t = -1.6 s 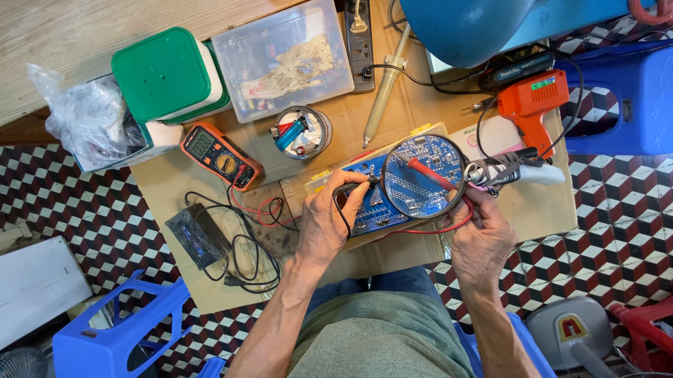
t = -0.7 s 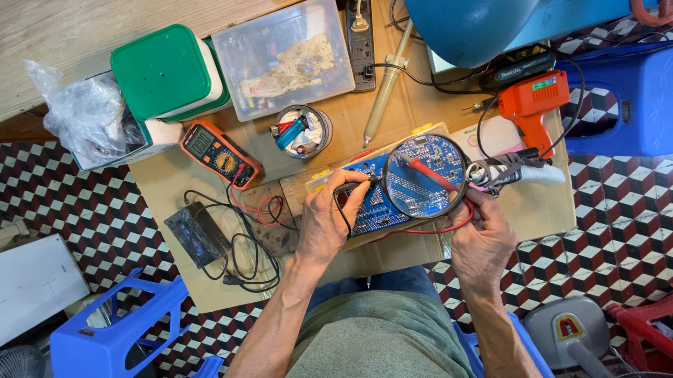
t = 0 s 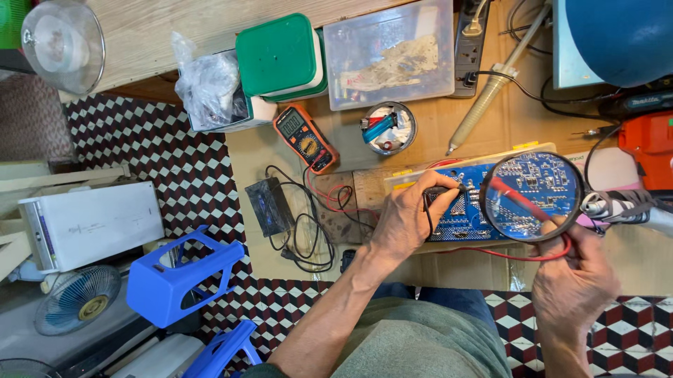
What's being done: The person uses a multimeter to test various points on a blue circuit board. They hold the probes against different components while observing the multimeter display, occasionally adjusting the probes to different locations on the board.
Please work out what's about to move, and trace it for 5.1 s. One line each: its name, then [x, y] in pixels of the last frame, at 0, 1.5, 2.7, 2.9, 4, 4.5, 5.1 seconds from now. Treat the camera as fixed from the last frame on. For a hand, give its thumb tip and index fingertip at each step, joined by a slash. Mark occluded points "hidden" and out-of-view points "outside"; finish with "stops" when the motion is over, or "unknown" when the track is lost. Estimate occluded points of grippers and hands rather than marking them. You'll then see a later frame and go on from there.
red multimeter probe: [523, 203] [461, 315] [418, 242] [426, 245] [425, 242] [421, 246] [437, 246]
black multimeter probe: [442, 190] [424, 198] hidden hidden hidden hidden [436, 231]
left hand: [453, 193]/[453, 183] [438, 201]/[432, 192] [437, 217]/[441, 198] [435, 220]/[442, 198] [425, 220]/[427, 200] [420, 222]/[424, 205] [371, 199]/[366, 181]
right hand: [549, 225]/[553, 221] [468, 308]/[477, 303] [408, 219]/[416, 204] [415, 220]/[421, 206] [417, 217]/[423, 201] [408, 221]/[419, 202] [426, 223]/[437, 210]

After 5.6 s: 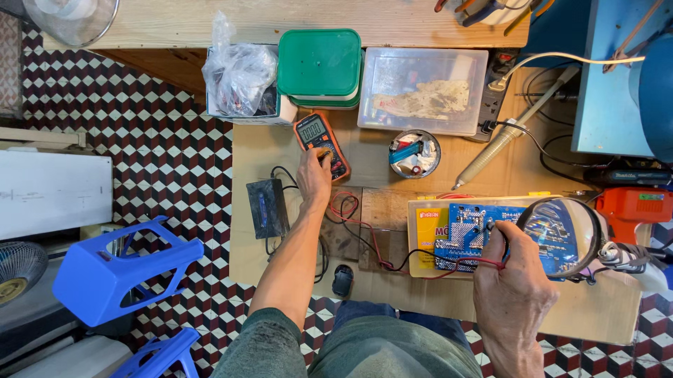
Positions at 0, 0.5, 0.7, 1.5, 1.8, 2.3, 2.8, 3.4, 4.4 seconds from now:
red multimeter probe: [498, 255] [500, 251] [503, 251] [495, 253] [494, 259] [584, 360] [581, 320] [593, 270] [578, 350]
black multimeter probe: [501, 239] [503, 237] [506, 238] [484, 229] [480, 225] [474, 219] [452, 222] [472, 224] [484, 224]
left hand: [328, 157]/[320, 151] [328, 154]/[321, 155] [328, 153]/[321, 155] [486, 238]/[492, 216] [484, 238]/[498, 218] [486, 224]/[486, 213] [458, 226]/[467, 216] [486, 227]/[487, 213] [498, 224]/[495, 214]
right hand: [491, 232]/[502, 224] [494, 230]/[504, 221] [494, 230]/[504, 223] [486, 231]/[495, 220] [484, 237]/[498, 221] [558, 348]/[576, 334] [550, 330]/[555, 310] [585, 275]/[581, 256] [574, 354]/[560, 336]

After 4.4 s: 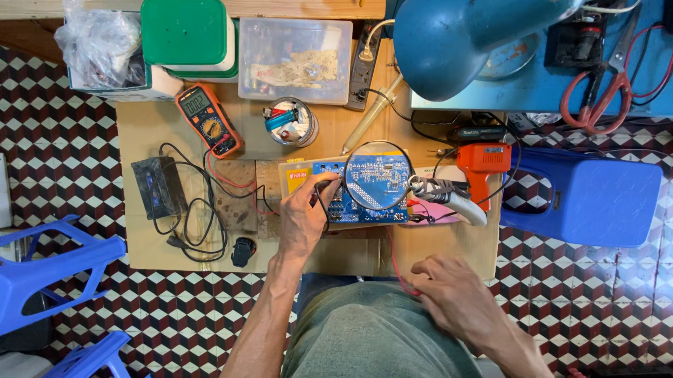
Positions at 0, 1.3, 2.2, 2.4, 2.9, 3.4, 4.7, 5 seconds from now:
red multimeter probe: [414, 291] [377, 267] [377, 267] [377, 267] [377, 267] [377, 267] [396, 311] [487, 165]
black multimeter probe: [324, 185] [315, 190] [307, 192] [303, 190] [315, 186] stops
magnifying glass on a flexible arm: [379, 175] [367, 168] [366, 158] [367, 187] [373, 192] [369, 190] [378, 214] [378, 214]
left hand: [336, 184]/[334, 175] [329, 191]/[326, 181] [322, 193]/[319, 184] [318, 191]/[315, 183] [328, 187]/[326, 179] stops
right hand: [421, 296]/[411, 282] [452, 211]/[462, 207] [452, 203]/[459, 198] [455, 204]/[460, 197] [464, 204]/[468, 197] [460, 207]/[462, 202] [393, 326]/[392, 319] [495, 186]/[489, 171]

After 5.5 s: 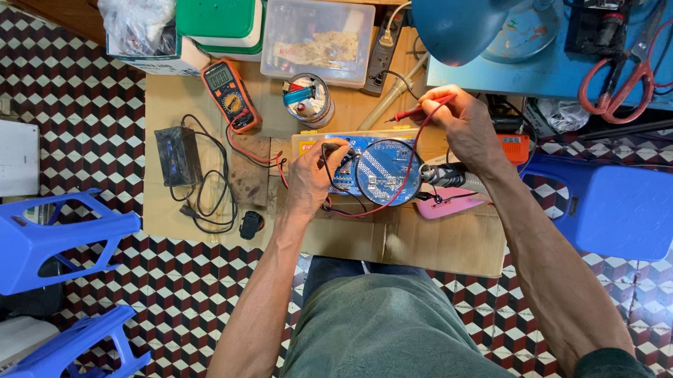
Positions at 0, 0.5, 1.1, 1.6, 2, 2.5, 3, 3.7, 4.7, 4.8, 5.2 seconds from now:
red multimeter probe: [419, 109] [410, 113] [413, 111] [438, 131] [432, 133] [430, 134] [432, 134] [432, 133] [429, 129] [429, 129] [419, 125]
right hand: [429, 103]/[425, 102] [419, 106]/[416, 108] [426, 108]/[423, 104] [464, 120]/[449, 123] [450, 120]/[437, 125] [447, 120]/[435, 124] [448, 120]/[435, 126] [449, 120]/[437, 125] [445, 122]/[438, 121] [442, 122]/[438, 120] [432, 116]/[428, 117]

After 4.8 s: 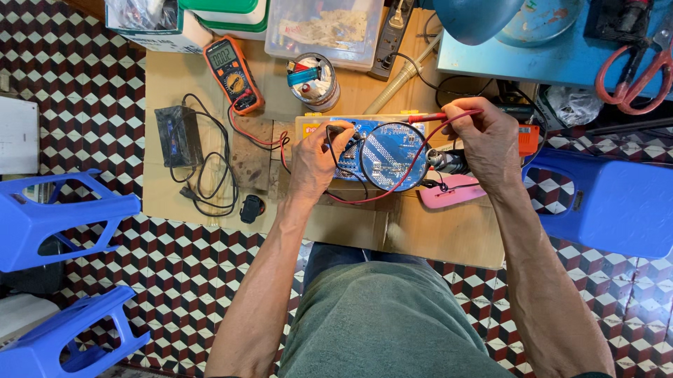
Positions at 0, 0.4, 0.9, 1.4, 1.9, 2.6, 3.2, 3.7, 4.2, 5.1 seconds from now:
red multimeter probe: [437, 117] [427, 112] [425, 113] [420, 114] stops
right hand: [452, 110]/[447, 108] [441, 103]/[437, 104] [438, 104]/[434, 104] [433, 106]/[428, 105] [428, 103]/[421, 104] stops

